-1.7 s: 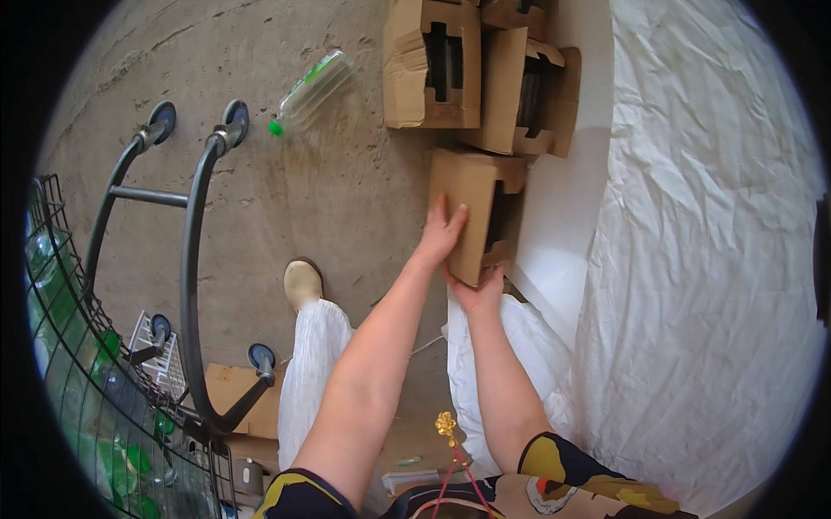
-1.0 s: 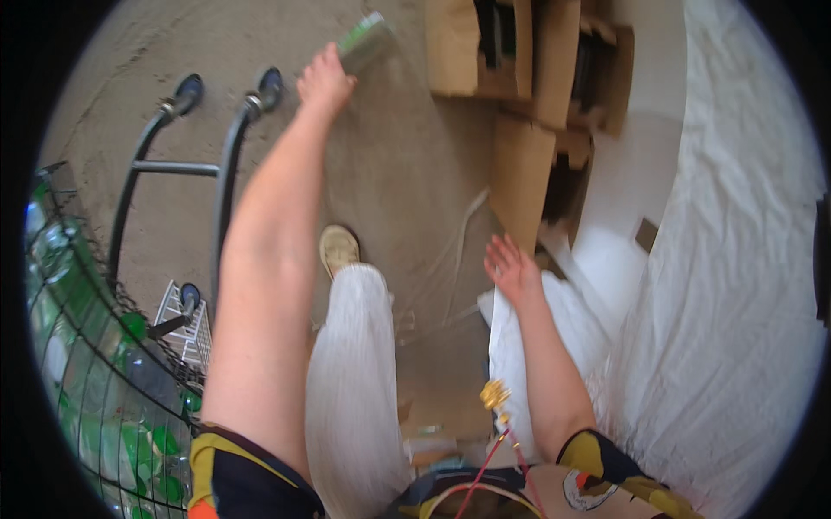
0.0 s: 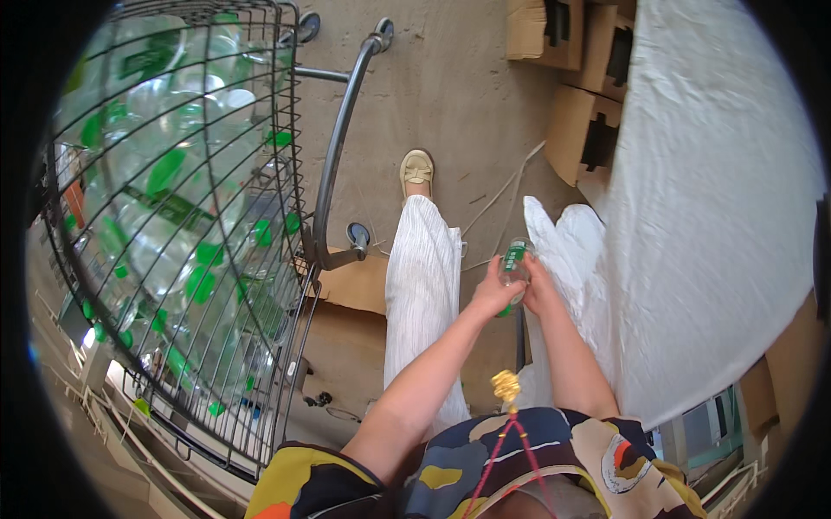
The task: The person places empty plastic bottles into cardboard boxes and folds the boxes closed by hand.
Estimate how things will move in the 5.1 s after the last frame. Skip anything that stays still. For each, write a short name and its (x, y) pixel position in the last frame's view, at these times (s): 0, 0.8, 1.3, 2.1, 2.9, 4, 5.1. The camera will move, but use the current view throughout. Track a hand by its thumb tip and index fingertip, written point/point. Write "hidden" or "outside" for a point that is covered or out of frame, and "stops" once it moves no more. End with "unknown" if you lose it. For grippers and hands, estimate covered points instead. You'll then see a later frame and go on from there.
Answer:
clear plastic bottle with green cap: (514, 272) (440, 307) (508, 364) (417, 340) (413, 341) (105, 395) hidden
left hand: (521, 282)/(490, 254) (449, 332)/(425, 284) (508, 395)/(495, 339) (422, 365)/(399, 321) (414, 363)/(397, 326) (195, 447)/(126, 403) (216, 126)/(192, 91)
right hand: (525, 249)/(524, 247) (648, 325)/(668, 312) (639, 331)/(666, 309) (536, 338)/(545, 303) (651, 292)/(657, 283) (578, 380)/(582, 355) (548, 374)/(544, 363)

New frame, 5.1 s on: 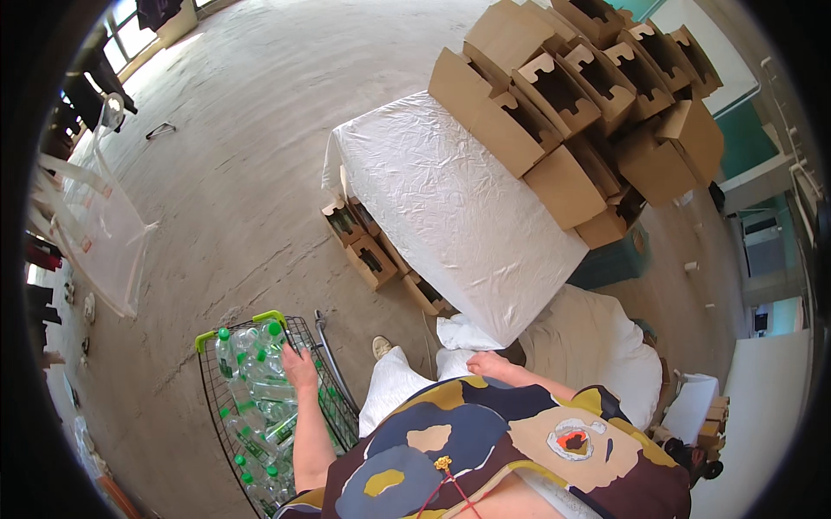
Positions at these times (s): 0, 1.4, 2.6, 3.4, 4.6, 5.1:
brown cardboard box: (692, 62) (692, 62) (694, 61) (703, 62) (510, 252) (505, 262)
left hand: (303, 350)/(289, 343) (365, 371)/(352, 364) (364, 358)/(358, 352) (394, 316)/(385, 309) (511, 260)/(474, 227) (476, 257)/(440, 235)
right hand: (470, 367)/(471, 368) (592, 112)/(587, 98) (695, 86)/(697, 84) (736, 95)/(731, 88) (528, 296)/(514, 269) (544, 298)/(538, 287)

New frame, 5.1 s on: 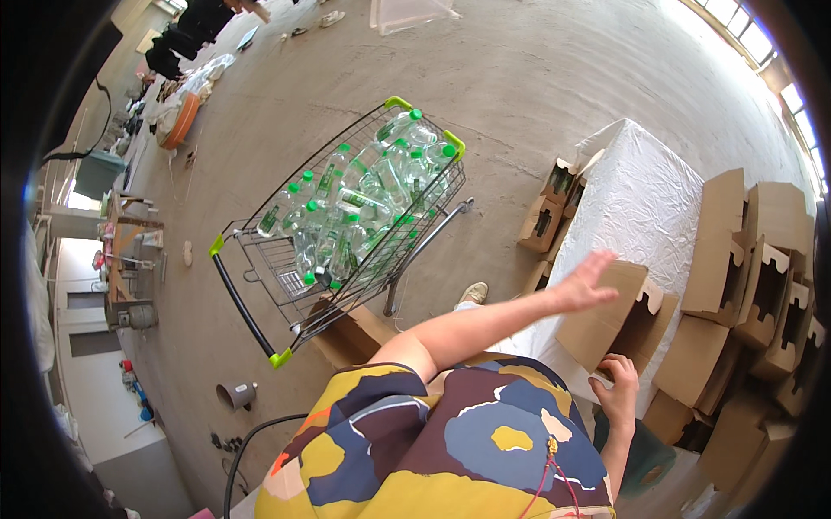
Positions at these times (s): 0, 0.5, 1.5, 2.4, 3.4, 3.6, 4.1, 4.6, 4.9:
clear plastic bottle with green cap: (366, 208) (363, 201) (494, 184) (607, 333) (588, 320) hidden hidden hidden hidden
clear plastic bottle with green cap: (330, 176) (330, 176) (330, 176) (330, 176) (330, 176) (330, 176) (330, 176) (337, 170) (351, 175)
left hand: (609, 292)/(612, 248) (377, 211)/(380, 195) (474, 175)/(472, 139) (622, 319)/(614, 289) (577, 290)/(581, 284) (632, 332)/(639, 318) (450, 179)/(443, 163) (335, 186)/(322, 174) (342, 193)/(323, 176)
right hand: (596, 381)/(605, 368) (595, 374)/(604, 356) (583, 366)/(591, 355) (582, 368)/(582, 365) (586, 373)/(587, 372) (584, 372)/(590, 368) (588, 370)/(602, 349) (590, 386)/(601, 367) (586, 385)/(598, 369)

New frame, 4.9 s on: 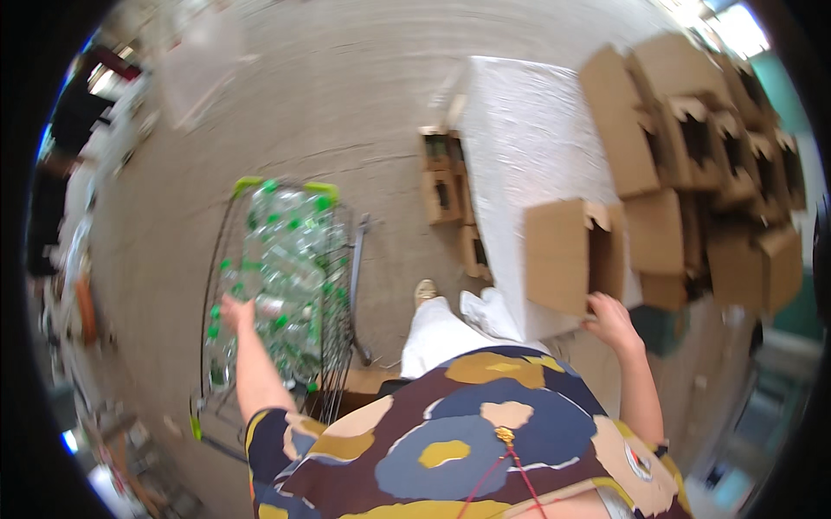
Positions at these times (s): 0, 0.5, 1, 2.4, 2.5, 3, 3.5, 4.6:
brown cardboard box: (574, 256) (575, 258) (578, 255) (589, 249) (593, 252) (589, 255) (598, 258) (569, 245)
clear plastic bottle with green cap: (248, 280) (255, 287) (451, 264) hidden hidden hidden hidden hidden
left hand: (252, 301)/(225, 298) (267, 301)/(245, 295) (399, 252)/(387, 217) (556, 248)/(542, 208) (554, 248)/(539, 209) (544, 241)/(526, 208) (604, 254)/(609, 235) (567, 252)/(574, 220)
right hand: (584, 325)/(585, 305) (578, 323)/(578, 308) (574, 320)/(574, 303) (576, 321)/(576, 315) (583, 318)/(585, 312) (581, 316)/(586, 304) (614, 296)/(622, 281) (583, 284)/(595, 257)

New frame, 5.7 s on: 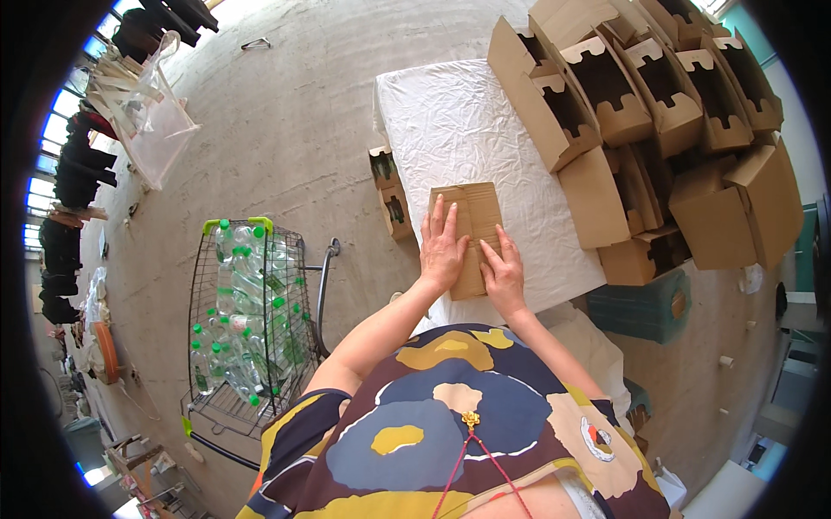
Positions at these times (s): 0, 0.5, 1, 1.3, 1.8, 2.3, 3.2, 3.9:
brown cardboard box: (467, 237) (470, 238) (469, 239) (471, 240) (487, 240) (445, 274) (378, 294) (419, 264)
left hand: (465, 239)/(453, 207) (469, 237)/(428, 209) (460, 237)/(432, 217) (432, 231)/(432, 229) (466, 240)/(440, 231) (401, 268)/(413, 266) (350, 291)/(365, 292) (399, 261)/(405, 264)
right hand: (485, 266)/(485, 244) (477, 255)/(489, 222) (477, 255)/(501, 214) (495, 245)/(503, 223) (518, 244)/(508, 240) (470, 280)/(469, 256) (385, 292)/(394, 288) (423, 270)/(434, 264)

